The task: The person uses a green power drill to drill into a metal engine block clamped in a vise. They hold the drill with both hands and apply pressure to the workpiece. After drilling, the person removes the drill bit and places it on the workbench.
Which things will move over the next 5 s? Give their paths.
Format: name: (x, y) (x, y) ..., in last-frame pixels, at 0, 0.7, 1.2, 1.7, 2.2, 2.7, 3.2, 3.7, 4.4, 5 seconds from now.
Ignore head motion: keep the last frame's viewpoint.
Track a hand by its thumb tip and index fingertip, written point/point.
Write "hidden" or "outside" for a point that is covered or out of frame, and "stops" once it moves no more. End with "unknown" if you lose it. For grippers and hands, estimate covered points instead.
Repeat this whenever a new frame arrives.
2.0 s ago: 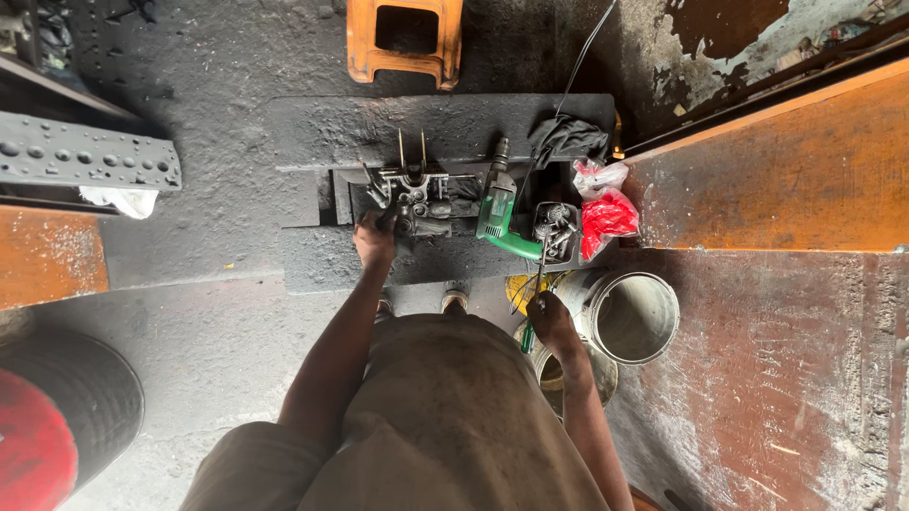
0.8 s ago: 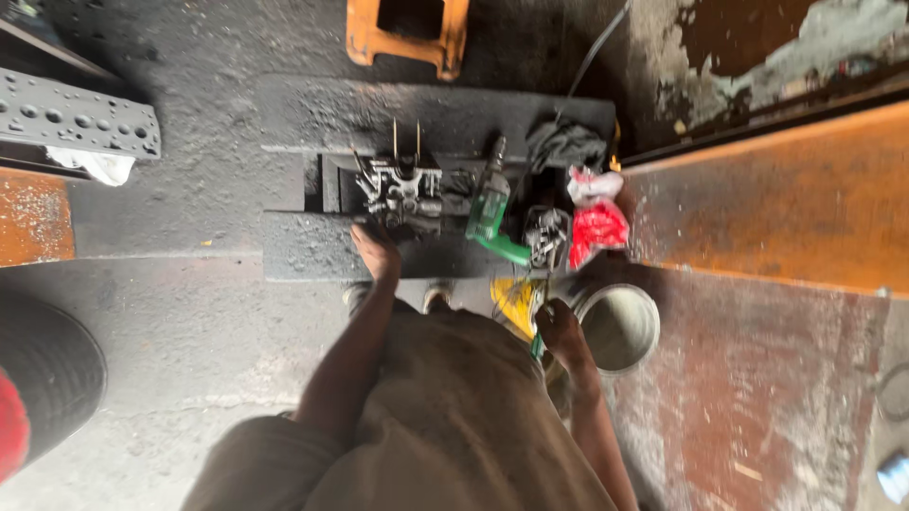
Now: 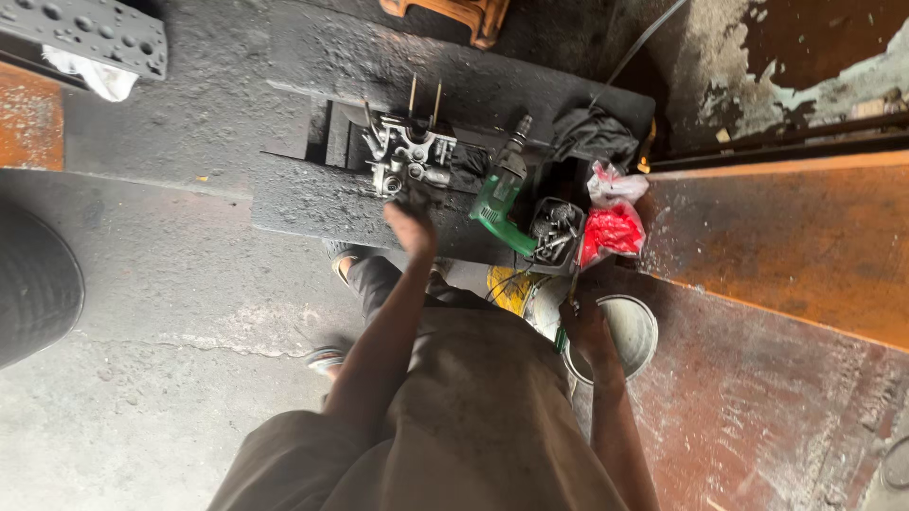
dark cleaning rag: (416, 203) (403, 209) (456, 216) (413, 218) (391, 217) (464, 265) (437, 188) (447, 187) (451, 217) (444, 214)
long thin metal tool with handle: (574, 284) (584, 284) (582, 292) (577, 289) (587, 295) (572, 296) (495, 242) (483, 220) (478, 212) (508, 246)
left hand: (416, 200)/(394, 195) (386, 195)/(388, 198) (462, 210)/(448, 212) (417, 211)/(392, 195) (411, 222)/(394, 199) (479, 260)/(475, 242) (429, 189)/(423, 189) (438, 182)/(430, 201) (444, 207)/(439, 193) (432, 196)/(434, 199)
right hand: (567, 304)/(571, 300) (573, 305)/(577, 298) (570, 313)/(574, 314) (568, 314)/(572, 309) (577, 321)/(578, 316) (565, 326)/(563, 319) (504, 271)/(505, 241) (487, 230)/(483, 218) (489, 228)/(486, 220) (526, 273)/(524, 254)

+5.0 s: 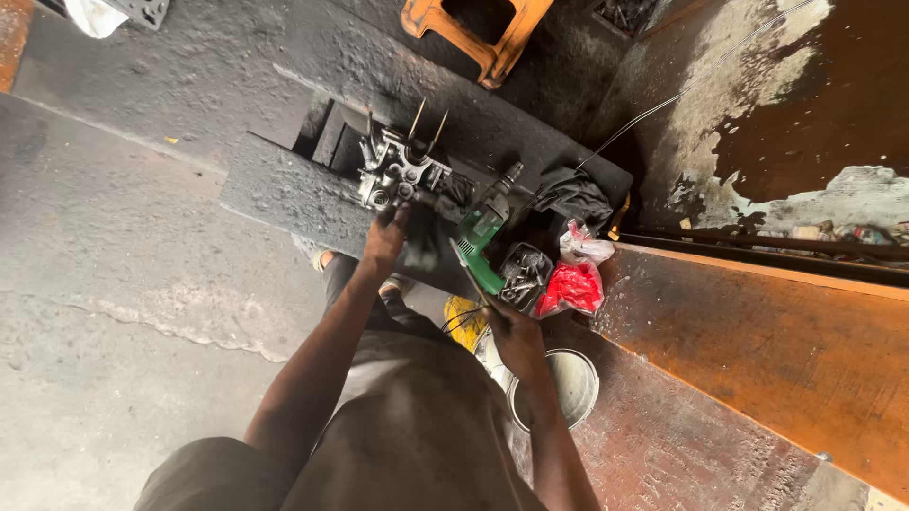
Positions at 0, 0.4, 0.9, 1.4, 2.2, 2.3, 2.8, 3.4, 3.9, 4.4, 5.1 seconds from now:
dark cleaning rag: (418, 236) (405, 216) (414, 238) (408, 242) (407, 243) (397, 234) (397, 218) (420, 235) (408, 180) (422, 190) (415, 196)
long thin metal tool with handle: (474, 282) (440, 248) (445, 250) (439, 255) (463, 271) (476, 272) (480, 283) (476, 261) (460, 264) (469, 253) (460, 253)
left hand: (410, 216)/(411, 219) (412, 211)/(389, 202) (417, 229)/(413, 226) (405, 239)/(402, 224) (386, 253)/(381, 257) (394, 228)/(390, 230) (398, 209)/(385, 203) (437, 243)/(410, 210) (415, 200)/(401, 212) (444, 248)/(438, 226) (427, 248)/(422, 236)
right hand: (486, 312)/(488, 293) (442, 262)/(446, 254) (449, 263)/(455, 256) (447, 261)/(443, 259) (467, 298)/(469, 283) (479, 301)/(479, 290) (485, 317)/(491, 300) (480, 290)/(488, 273) (469, 289)/(473, 271) (473, 263)/(474, 254) (468, 267)/(473, 263)

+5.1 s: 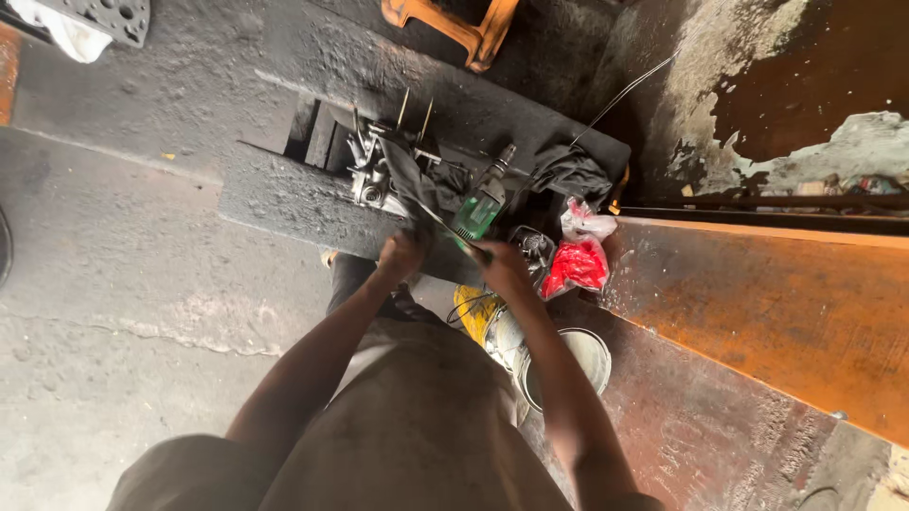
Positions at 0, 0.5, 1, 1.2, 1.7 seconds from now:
dark cleaning rag: (412, 189) (394, 227) (398, 217) (397, 223) (389, 247)
long thin metal tool with handle: (462, 241) (478, 296) (429, 242) stops
left hand: (429, 240)/(423, 228) (393, 234)/(393, 220) (413, 226)/(394, 191) (408, 230)/(397, 210) (372, 256)/(365, 245)
right hand: (471, 255)/(475, 250) (495, 319)/(492, 309) (434, 265)/(437, 253) (425, 253)/(429, 243) (422, 256)/(428, 247)

